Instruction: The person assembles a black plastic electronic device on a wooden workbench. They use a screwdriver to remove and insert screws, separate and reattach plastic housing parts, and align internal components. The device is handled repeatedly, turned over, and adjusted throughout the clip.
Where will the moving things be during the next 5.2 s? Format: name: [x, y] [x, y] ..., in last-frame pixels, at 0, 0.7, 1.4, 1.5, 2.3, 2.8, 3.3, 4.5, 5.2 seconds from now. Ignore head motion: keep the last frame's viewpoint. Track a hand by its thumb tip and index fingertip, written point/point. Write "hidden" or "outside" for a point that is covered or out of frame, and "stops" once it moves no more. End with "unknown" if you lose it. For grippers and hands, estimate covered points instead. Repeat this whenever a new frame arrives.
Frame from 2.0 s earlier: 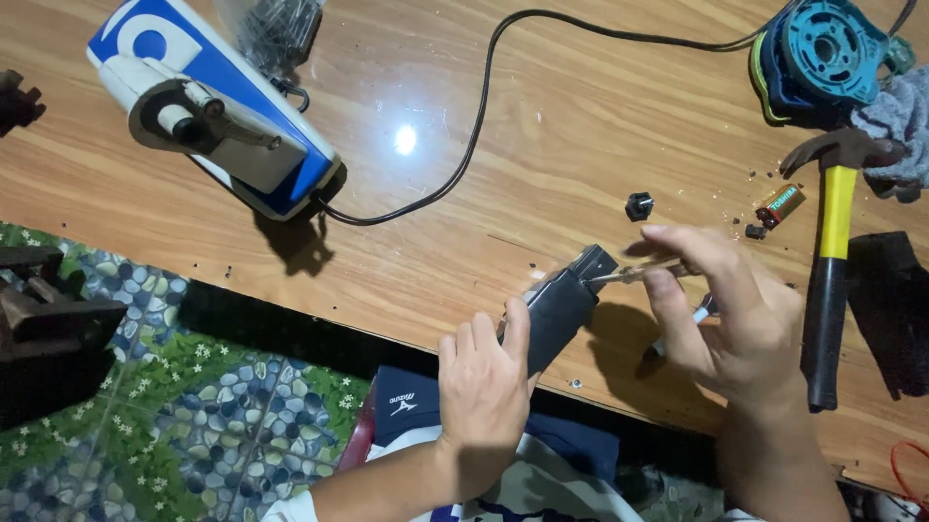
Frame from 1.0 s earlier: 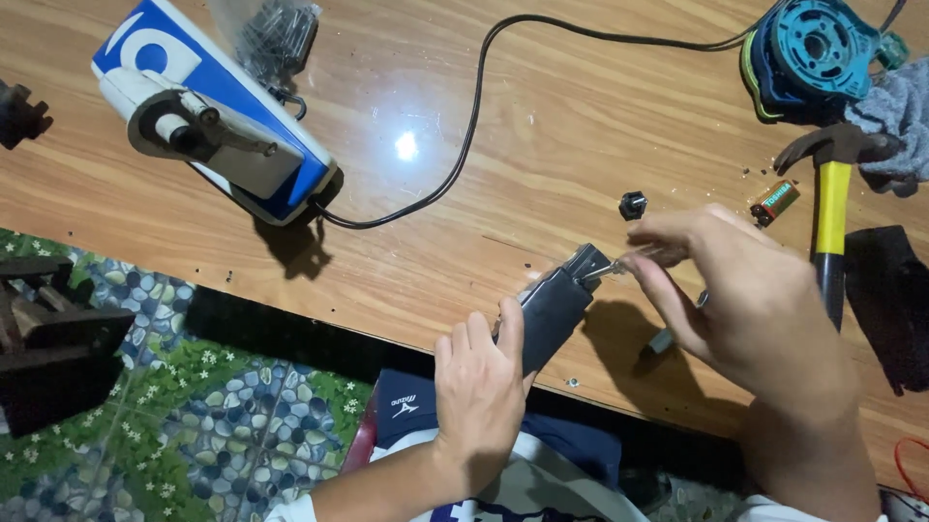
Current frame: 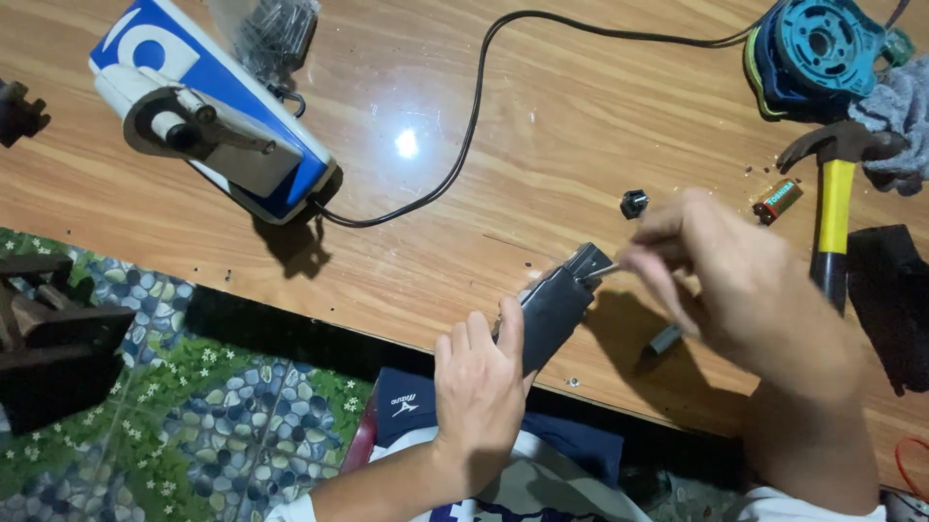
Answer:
clear-handled screwdriver: [642, 260] [639, 269] [645, 249] [647, 252] [696, 314] [697, 315] [662, 282] [660, 278] [658, 288]
right hand: [627, 255]/[647, 235] [623, 282]/[639, 238] [652, 220]/[654, 192] [644, 243]/[640, 174] [614, 255]/[594, 263] [612, 256]/[589, 260] [670, 258]/[697, 205] [678, 270]/[703, 243] [665, 287]/[695, 260]

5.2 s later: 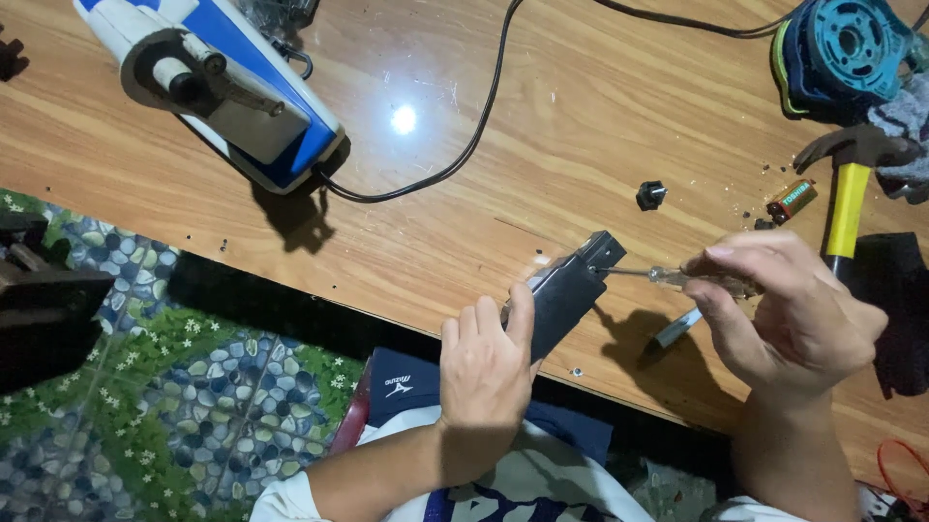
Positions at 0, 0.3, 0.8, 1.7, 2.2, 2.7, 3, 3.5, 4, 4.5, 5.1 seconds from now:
clear-handled screwdriver: [678, 277] [676, 270] [671, 269] [662, 253] [655, 264] [643, 261] [617, 282] [711, 241] [677, 253] [665, 250] [654, 249]
left hand: [527, 349]/[517, 281] [525, 346]/[518, 279] [525, 340]/[518, 279] [522, 337]/[519, 276] [528, 339]/[516, 270] [536, 335]/[513, 268] [533, 335]/[510, 264] [530, 331]/[516, 268] [521, 327]/[516, 268] [527, 332]/[516, 267] [531, 332]/[516, 269]
right hand: [685, 276]/[720, 249] [689, 262]/[721, 236] [672, 263]/[700, 223] [659, 241]/[707, 238] [666, 296]/[670, 276] [669, 280]/[669, 263] [652, 296]/[629, 275] [719, 249]/[730, 224] [681, 263]/[694, 231] [666, 259]/[689, 224] [649, 263]/[675, 243]

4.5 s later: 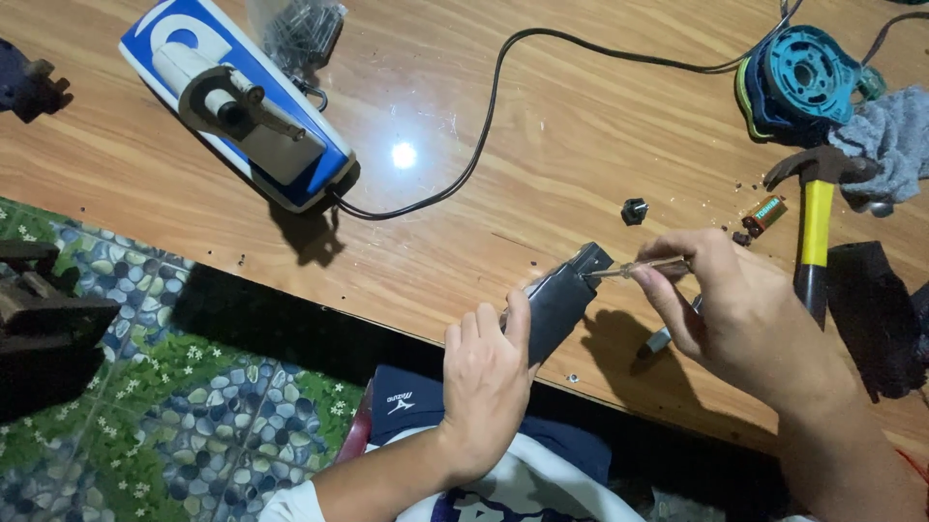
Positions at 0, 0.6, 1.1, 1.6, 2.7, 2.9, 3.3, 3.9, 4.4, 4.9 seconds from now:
clear-handled screwdriver: [644, 267] [634, 266] [626, 275] [622, 268] [632, 269] [627, 272] [621, 276] [633, 265] [620, 279] [643, 260]
right hand: [647, 275]/[663, 243] [630, 278]/[651, 259] [639, 289]/[641, 264] [644, 299]/[644, 272] [632, 291]/[641, 264] [646, 295]/[647, 271] [648, 310]/[639, 281] [645, 261]/[669, 252] [660, 312]/[633, 273] [636, 270]/[675, 243]

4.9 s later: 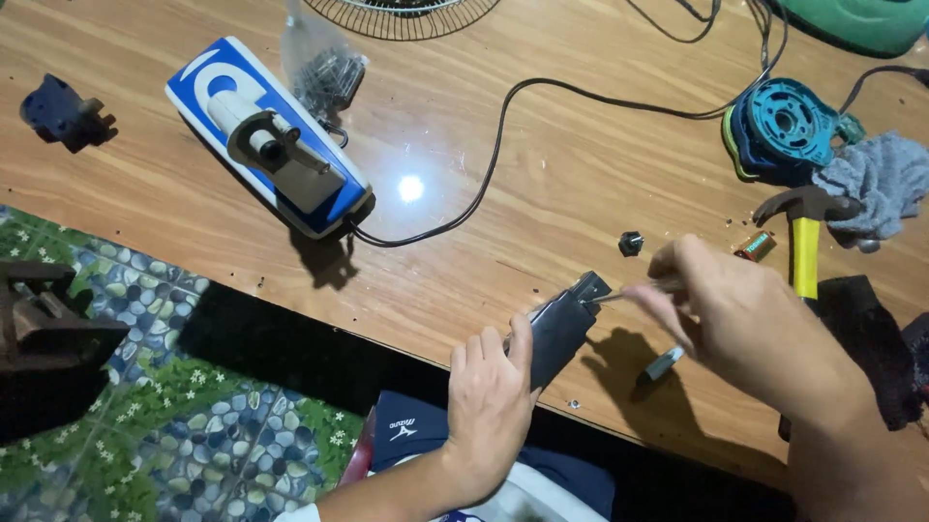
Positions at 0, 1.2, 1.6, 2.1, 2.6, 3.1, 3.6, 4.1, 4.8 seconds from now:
right hand: [632, 301]/[667, 277] [653, 327]/[627, 293] [624, 318]/[639, 283] [643, 309]/[652, 290] [632, 313]/[645, 282] [619, 287]/[661, 265] [631, 308]/[628, 282] [615, 304]/[636, 263] [636, 289]/[642, 245]

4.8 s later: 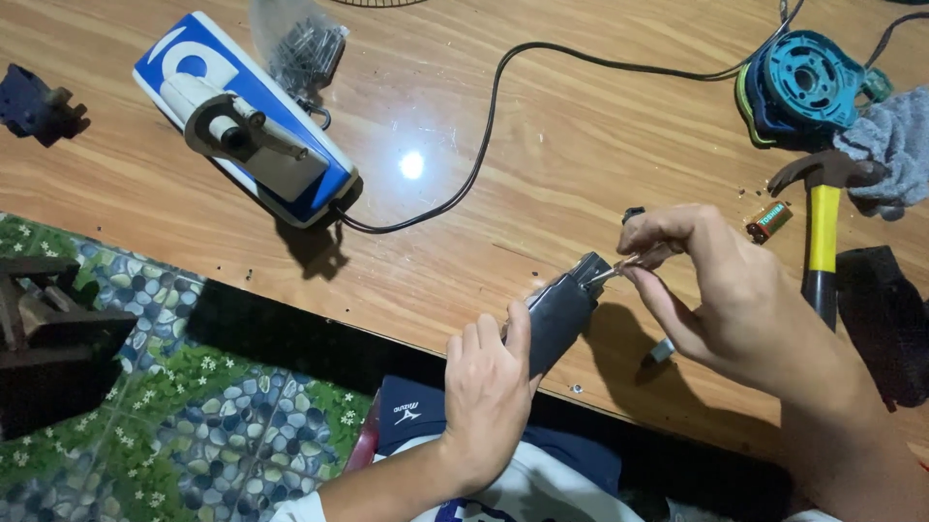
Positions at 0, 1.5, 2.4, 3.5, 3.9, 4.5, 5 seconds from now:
black plastic device housing: [550, 307] [534, 335] [518, 346] [551, 316] stops
black plastic cover plate: [557, 320] [540, 327] [545, 320] [646, 183] [665, 177] [659, 164] [660, 169]
clear-handled screwdriver: [631, 261] hidden hidden [721, 322] stops
left hand: [535, 367]/[515, 301] [533, 362]/[512, 311] [539, 355]/[509, 318] [539, 346]/[508, 318] [539, 345]/[509, 320] [536, 350]/[511, 311] [534, 358]/[518, 301]
right hand: [638, 276]/[644, 229] [559, 352]/[535, 292] [565, 343]/[549, 282] [673, 178]/[667, 171] [689, 167]/[676, 164] [670, 192]/[689, 151] [637, 276]/[622, 241]

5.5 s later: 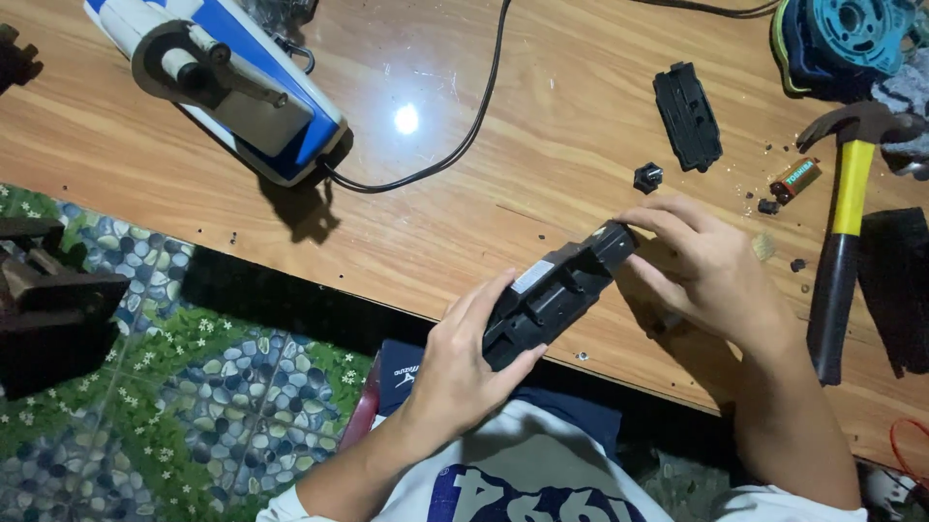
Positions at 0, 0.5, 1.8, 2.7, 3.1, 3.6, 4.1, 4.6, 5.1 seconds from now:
black plastic device housing: [556, 297] [547, 315] [548, 326] [555, 321] [544, 313] [532, 302] [531, 290] stops
left hand: [536, 349]/[511, 272] [534, 386]/[542, 348] [550, 375]/[513, 298] [555, 378]/[513, 307] [545, 364]/[495, 294] [539, 351]/[491, 285] [539, 337]/[493, 280] [539, 343]/[495, 272] [543, 340]/[485, 270]
right hand: [635, 257]/[629, 215] [622, 258]/[621, 213] [644, 293]/[642, 253] [593, 324]/[614, 257] [597, 304]/[609, 254] [679, 267]/[697, 235] [764, 199]/[782, 170] [649, 196]/[648, 151] [637, 208]/[624, 177]

